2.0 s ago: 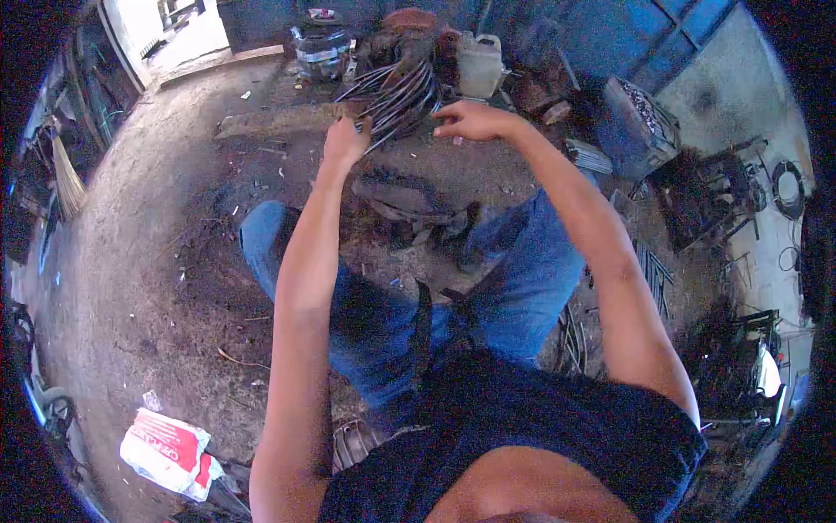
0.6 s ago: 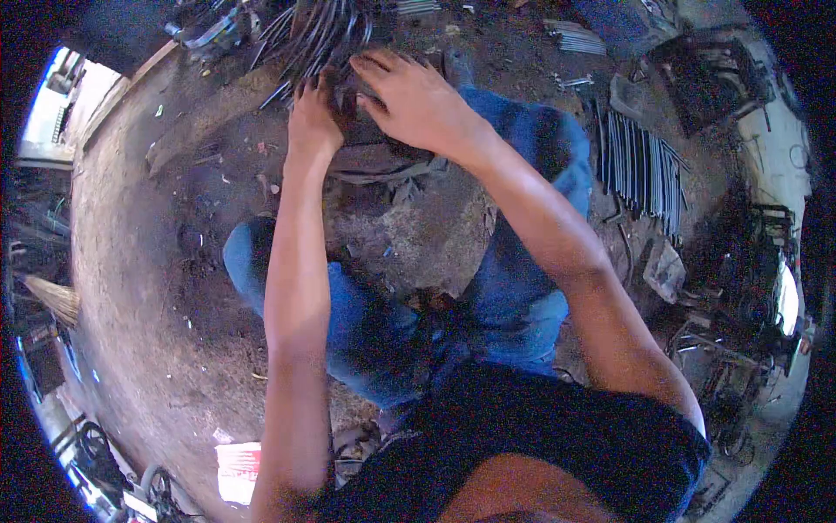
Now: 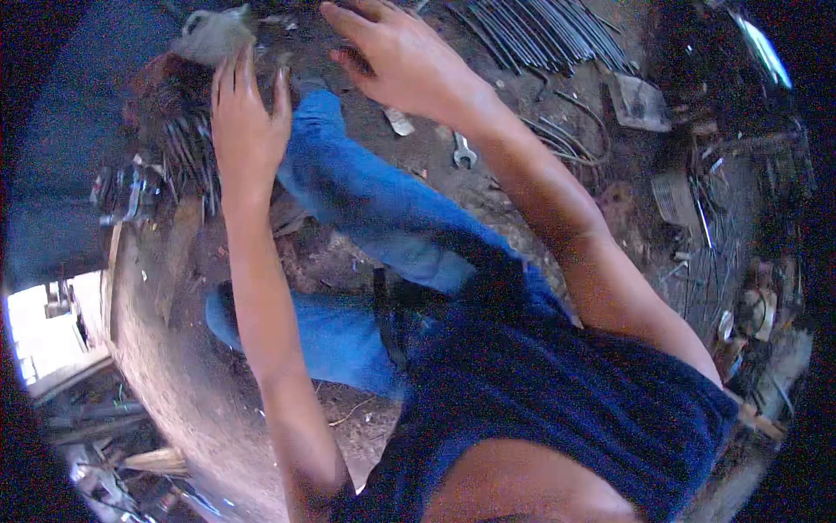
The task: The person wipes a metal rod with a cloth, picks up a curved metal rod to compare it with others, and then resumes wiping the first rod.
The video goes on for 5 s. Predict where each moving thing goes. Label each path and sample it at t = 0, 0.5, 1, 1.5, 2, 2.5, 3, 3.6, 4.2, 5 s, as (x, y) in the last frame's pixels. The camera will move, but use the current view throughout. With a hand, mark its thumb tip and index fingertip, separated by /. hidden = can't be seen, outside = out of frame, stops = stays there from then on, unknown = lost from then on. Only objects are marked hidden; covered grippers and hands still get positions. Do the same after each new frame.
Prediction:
curved U-shaped metal rod: hidden hidden hidden (581, 170) (571, 149) (613, 89) outside (135, 276) (179, 337) (178, 354)
dark grey cloth rag: (295, 230) (295, 230) (295, 230) (295, 230) (295, 230) (295, 230) (295, 230) (295, 230) (295, 230) (270, 263)
left hand: (280, 73)/(252, 42) (554, 89)/(552, 52) (549, 152)/(551, 126) (533, 165)/(534, 142) (522, 160)/(521, 134) (530, 130)/(521, 104) outside (73, 237)/(87, 228) (129, 311)/(140, 302) (121, 323)/(134, 320)
right hand: (352, 52)/outside (579, 100)/(593, 73) (593, 159)/(602, 147) (573, 157)/(562, 157) (589, 147)/(575, 139) (617, 116)/(603, 122) (468, 66)/(483, 65) (231, 102)/(222, 87) (260, 213)/(264, 208) (275, 251)/(277, 245)

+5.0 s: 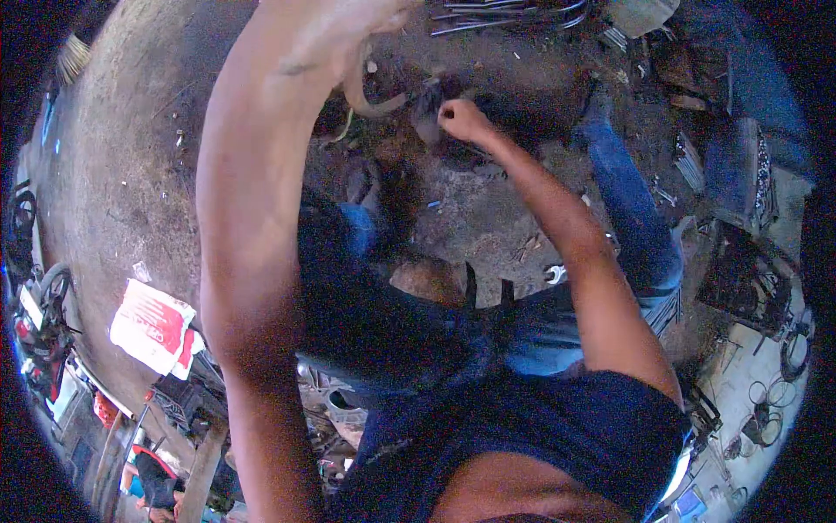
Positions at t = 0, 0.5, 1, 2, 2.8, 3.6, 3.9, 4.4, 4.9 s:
curved U-shaped metal rod: (354, 89) (353, 116) (352, 146) (541, 103) (471, 60) (178, 139) (195, 102) (235, 36) outside
dark grey cloth rag: (438, 128) (441, 146) (445, 165) (584, 180) (539, 149) (311, 122) (350, 136) (358, 131) (474, 108)

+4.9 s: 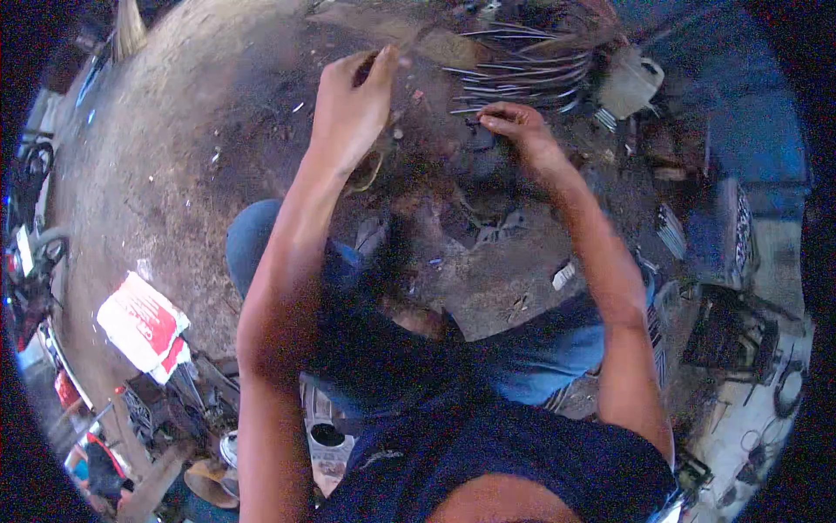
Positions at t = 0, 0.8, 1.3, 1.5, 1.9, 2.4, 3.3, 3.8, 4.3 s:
curved U-shaped metal rod: (398, 55) (560, 173) (542, 171) (543, 170) (542, 172) (547, 168) (555, 175) (550, 175) (559, 182)
dark grey cloth rag: (483, 170) (576, 218) (578, 208) (569, 204) (579, 209) (557, 171) (558, 200) (563, 215) (563, 204)
left hand: (393, 50)/(399, 66) (548, 183)/(535, 198) (527, 177)/(521, 193) (530, 180)/(523, 197) (528, 180)/(522, 197) (534, 174)/(530, 191) (548, 186)/(544, 198) (542, 188)/(538, 198) (551, 192)/(547, 203)
right hand: (484, 125)/(479, 117) (596, 158)/(598, 149) (589, 146)/(593, 137) (589, 151)/(591, 141) (600, 155)/(600, 145) (591, 147)/(586, 129) (596, 148)/(593, 143) (576, 158)/(580, 142) (586, 149)/(588, 138)

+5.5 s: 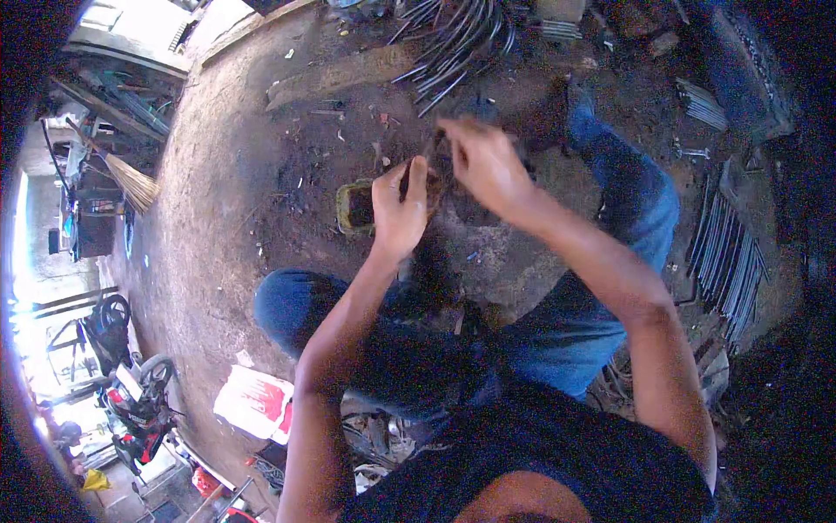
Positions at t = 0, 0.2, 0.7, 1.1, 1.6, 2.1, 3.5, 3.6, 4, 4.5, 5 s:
dark grey cloth rag: (470, 186) (476, 170) (462, 183) (470, 193) (477, 174) (475, 176) (473, 150) (481, 161) (475, 166) (490, 143) (475, 159)
right hand: (458, 139)/(445, 121) (463, 133)/(452, 118) (462, 140)/(451, 121) (455, 153)/(440, 132) (461, 141)/(447, 115) (464, 129)/(449, 102) (474, 107)/(462, 84) (467, 117)/(455, 91) (463, 127)/(470, 102) (491, 81)/(505, 76) (467, 108)/(479, 84)

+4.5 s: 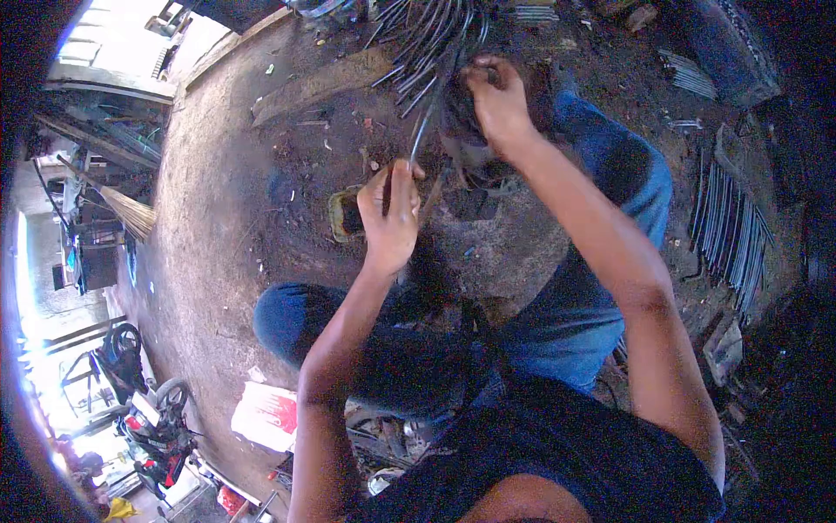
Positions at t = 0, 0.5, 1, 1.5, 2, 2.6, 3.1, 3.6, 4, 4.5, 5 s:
dark grey cloth rag: (468, 137) (451, 156) (439, 164) (452, 173) (463, 132) (454, 156) (444, 170) (457, 157) (449, 173) (454, 180) (451, 224)
left hand: (401, 165)/(419, 178) (401, 162)/(415, 175) (400, 168)/(415, 177) (411, 169)/(427, 190) (406, 164)/(420, 179) (417, 173)/(424, 188) (414, 173)/(419, 190) (415, 169)/(422, 183) (422, 155)/(434, 173) (418, 164)/(429, 174) (403, 174)/(419, 182)
right hand: (461, 74)/(475, 68) (437, 105)/(445, 79) (425, 115)/(424, 96) (432, 114)/(423, 101) (456, 91)/(446, 84) (433, 103)/(439, 105) (432, 111)/(432, 110) (444, 96)/(443, 92) (426, 118)/(426, 111) (436, 112)/(442, 103) (426, 135)/(431, 119)

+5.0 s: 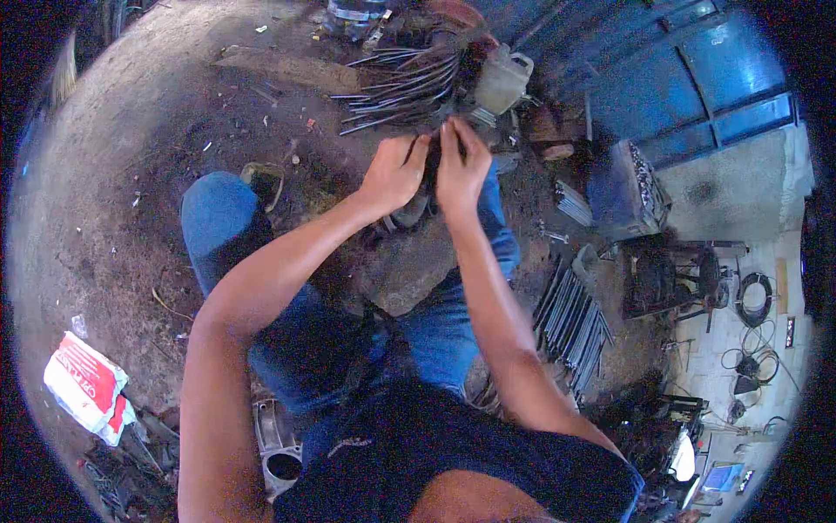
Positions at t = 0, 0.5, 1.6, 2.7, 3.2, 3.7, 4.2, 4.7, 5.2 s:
curved U-shaped metal rod: (434, 133) (434, 134) (433, 157) (438, 162) (432, 148) (443, 153) (441, 147) (444, 148) (431, 148)
left hand: (427, 137)/(421, 153) (419, 144)/(412, 159) (427, 155)/(417, 162) (434, 162)/(424, 175) (428, 150)/(419, 169) (431, 152)/(421, 172) (428, 154)/(425, 165) (431, 150)/(415, 171) (429, 149)/(411, 167)
right hand: (449, 127)/(450, 123) (460, 119)/(460, 118) (451, 153)/(455, 149) (451, 165)/(451, 160) (450, 152)/(452, 141) (459, 146)/(457, 138) (458, 142)/(458, 129) (466, 140)/(465, 132) (454, 149)/(454, 138)

